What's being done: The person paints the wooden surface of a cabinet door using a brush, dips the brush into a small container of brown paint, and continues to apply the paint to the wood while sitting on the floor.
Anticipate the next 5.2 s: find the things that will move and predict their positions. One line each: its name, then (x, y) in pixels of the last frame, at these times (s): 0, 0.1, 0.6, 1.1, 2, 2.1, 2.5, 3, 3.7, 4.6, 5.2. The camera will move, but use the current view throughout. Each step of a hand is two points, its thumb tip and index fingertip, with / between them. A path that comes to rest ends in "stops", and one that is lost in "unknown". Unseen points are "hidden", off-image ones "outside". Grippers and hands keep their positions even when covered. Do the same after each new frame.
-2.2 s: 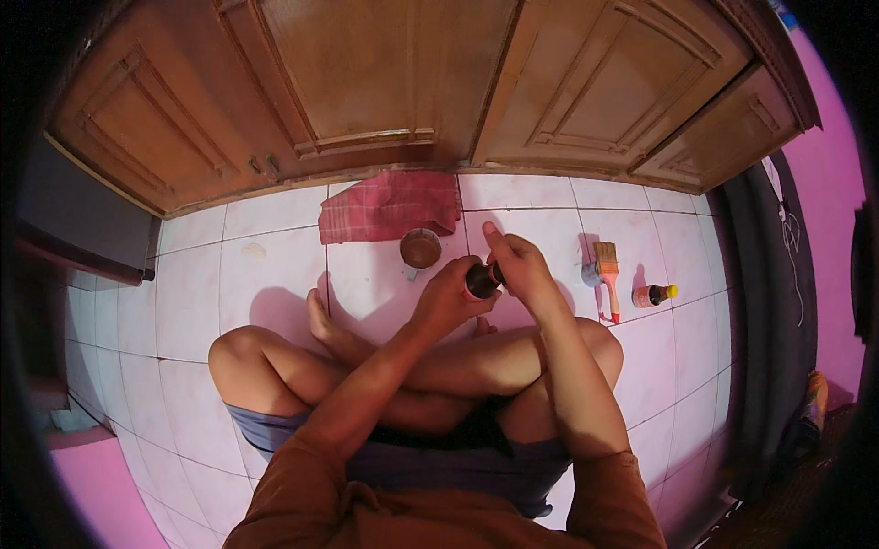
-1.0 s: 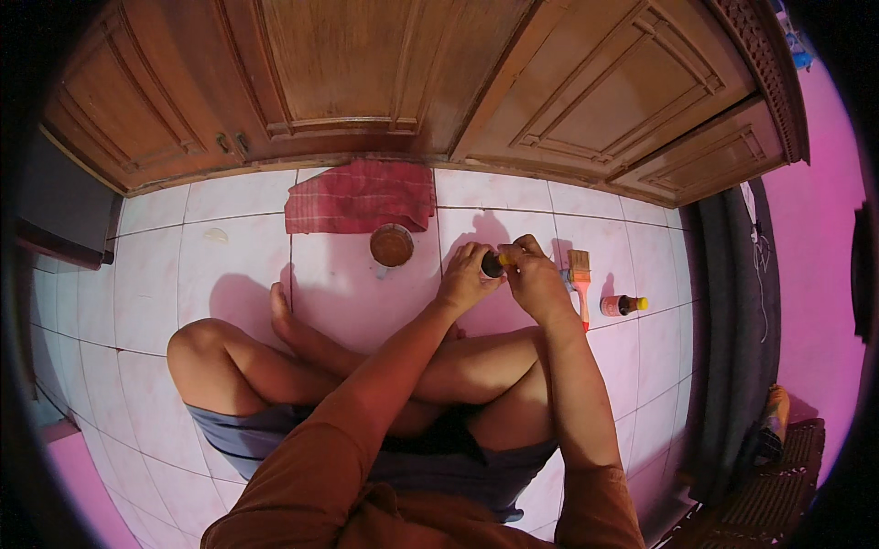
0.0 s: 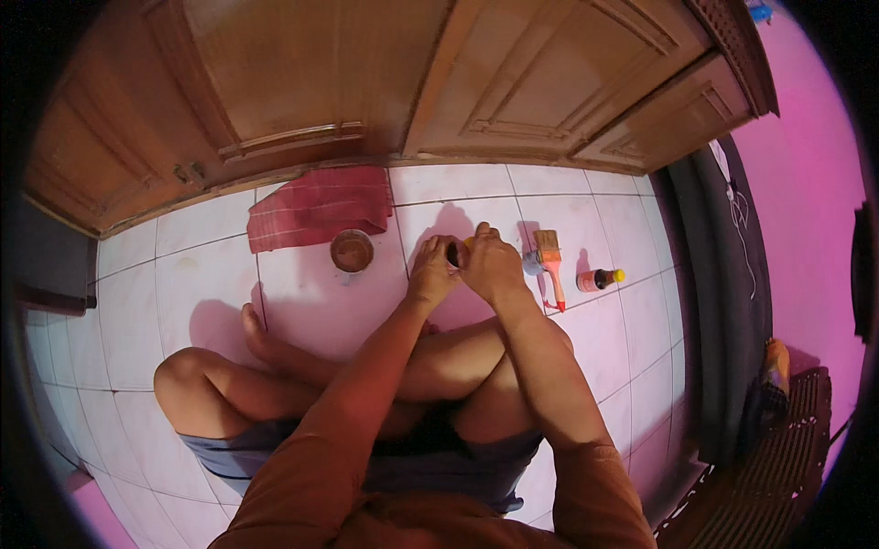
pink-handled paintbrush: (552, 264) (552, 264) (552, 264) (559, 266) (463, 243) (416, 234) (287, 214) (258, 218) (242, 220) stops
thin stirring stick: hidden hidden hidden (560, 265) (560, 265) (560, 265) hidden hidden (522, 207) (368, 237) (368, 235)
left hand: (463, 269)/(454, 240) (464, 268)/(455, 241) (462, 276)/(441, 233) (451, 304)/(439, 285) (444, 260)/(455, 256) (412, 254)/(425, 250) (284, 233)/(302, 243) (260, 234)/(280, 240) (257, 235)/(275, 236) (265, 223)/(278, 242) (267, 228)/(278, 241)
right hand: (458, 238)/(483, 240) (459, 238)/(485, 241) (562, 272)/(580, 268) (548, 278)/(558, 273) (465, 278)/(466, 260) (492, 270)/(489, 250) (535, 272)/(531, 267) (546, 262)/(543, 259) (540, 209)/(539, 209) (382, 235)/(382, 229) (382, 235)/(382, 230)

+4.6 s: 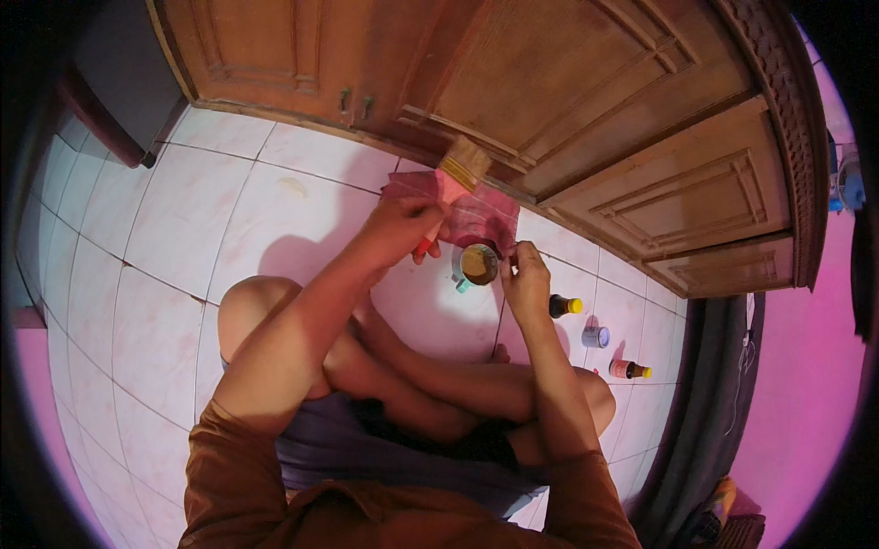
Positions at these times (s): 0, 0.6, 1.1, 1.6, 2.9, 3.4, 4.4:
pink-handled paintbrush: (450, 188) (447, 189) (444, 196) (447, 201) (444, 218) (448, 221) (455, 223)
thin stirring stick: (494, 258) (496, 257) (476, 269) hidden hidden hidden hidden
left hand: (442, 205)/(440, 227) (442, 210)/(439, 226) (438, 215)/(437, 232) (431, 215)/(432, 231) (429, 230)/(432, 242) (433, 232)/(437, 243) (444, 235)/(447, 244)
right hand: (506, 262)/(511, 258) (506, 262)/(511, 259) (489, 271)/(494, 268) (487, 264)/(493, 256) (480, 266)/(486, 257) (486, 261)/(491, 252) (493, 262)/(500, 255)

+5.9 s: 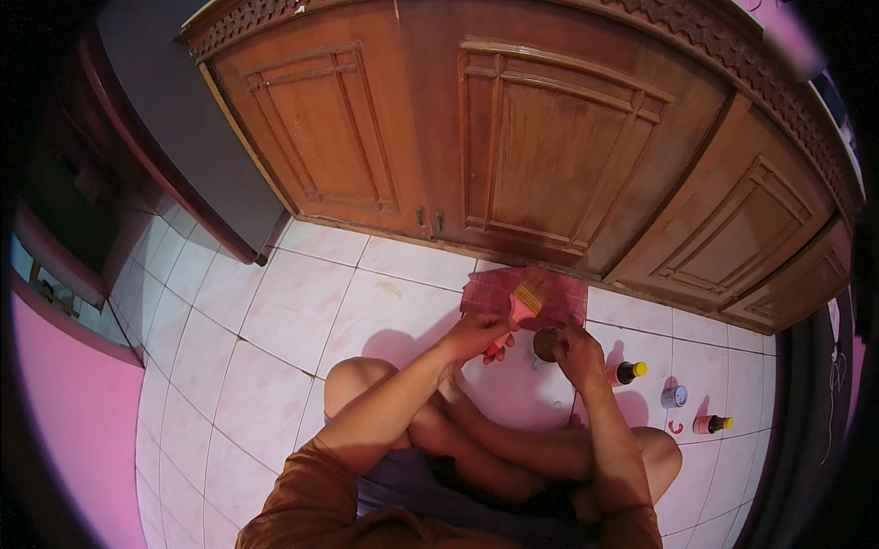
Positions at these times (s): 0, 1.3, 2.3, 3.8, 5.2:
thin stirring stick: hidden hidden (553, 334) (559, 335) (673, 404)
right hand: (559, 347)/(560, 341) (548, 350)/(551, 343) (557, 344)/(559, 338) (569, 338)/(573, 334) (677, 415)/(675, 413)

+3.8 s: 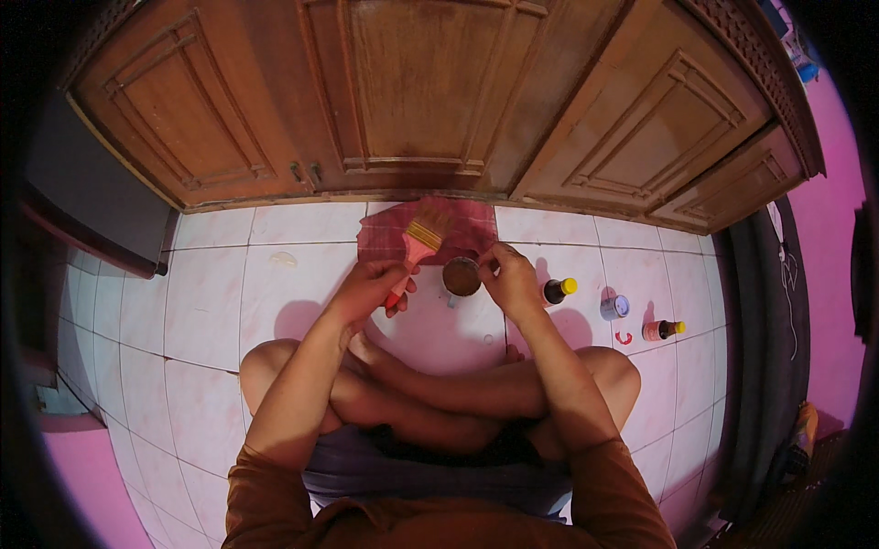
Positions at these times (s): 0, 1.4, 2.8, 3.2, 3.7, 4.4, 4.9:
pink-handled paintbrush: (419, 248) (423, 259) (478, 283) (461, 283) (571, 216) (528, 246) (476, 261)
thin stirring stick: (472, 265) (616, 315) hidden hidden hidden hidden hidden
left hand: (408, 262)/(417, 275) (412, 275)/(421, 283) (475, 302)/(488, 302) (468, 308)/(476, 314) (212, 271)/(232, 266) (222, 368)/(207, 394) (219, 376)/(207, 401)
right hand: (484, 266)/(488, 260) (624, 326)/(621, 323) (515, 336)/(509, 326) (481, 318)/(473, 315) (610, 225)/(585, 227) (549, 222)/(552, 239) (489, 245)/(497, 251)

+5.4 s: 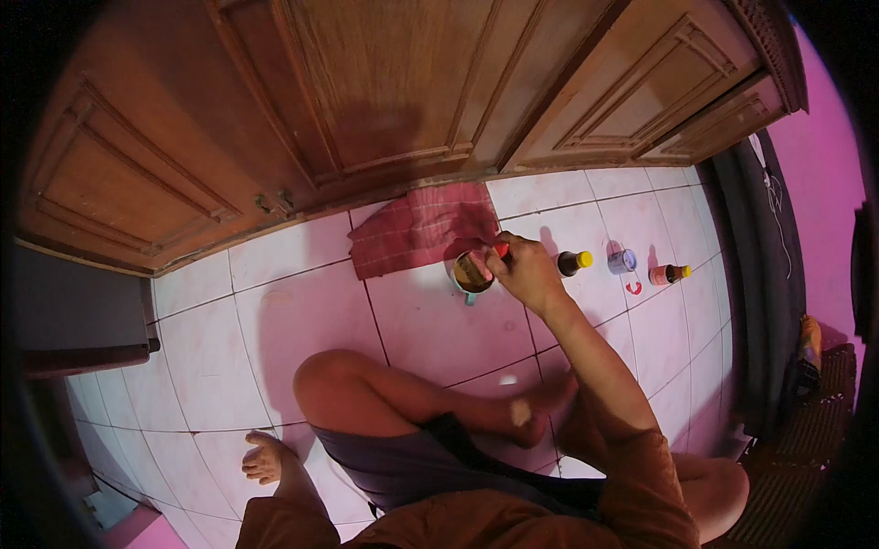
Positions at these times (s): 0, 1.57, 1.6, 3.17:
pink-handled paintbrush: (481, 262) (495, 52) (494, 59) (507, 33)
right hand: (487, 253)/(500, 255) (550, 86)/(517, 66) (549, 94)/(517, 75) (557, 87)/(535, 58)

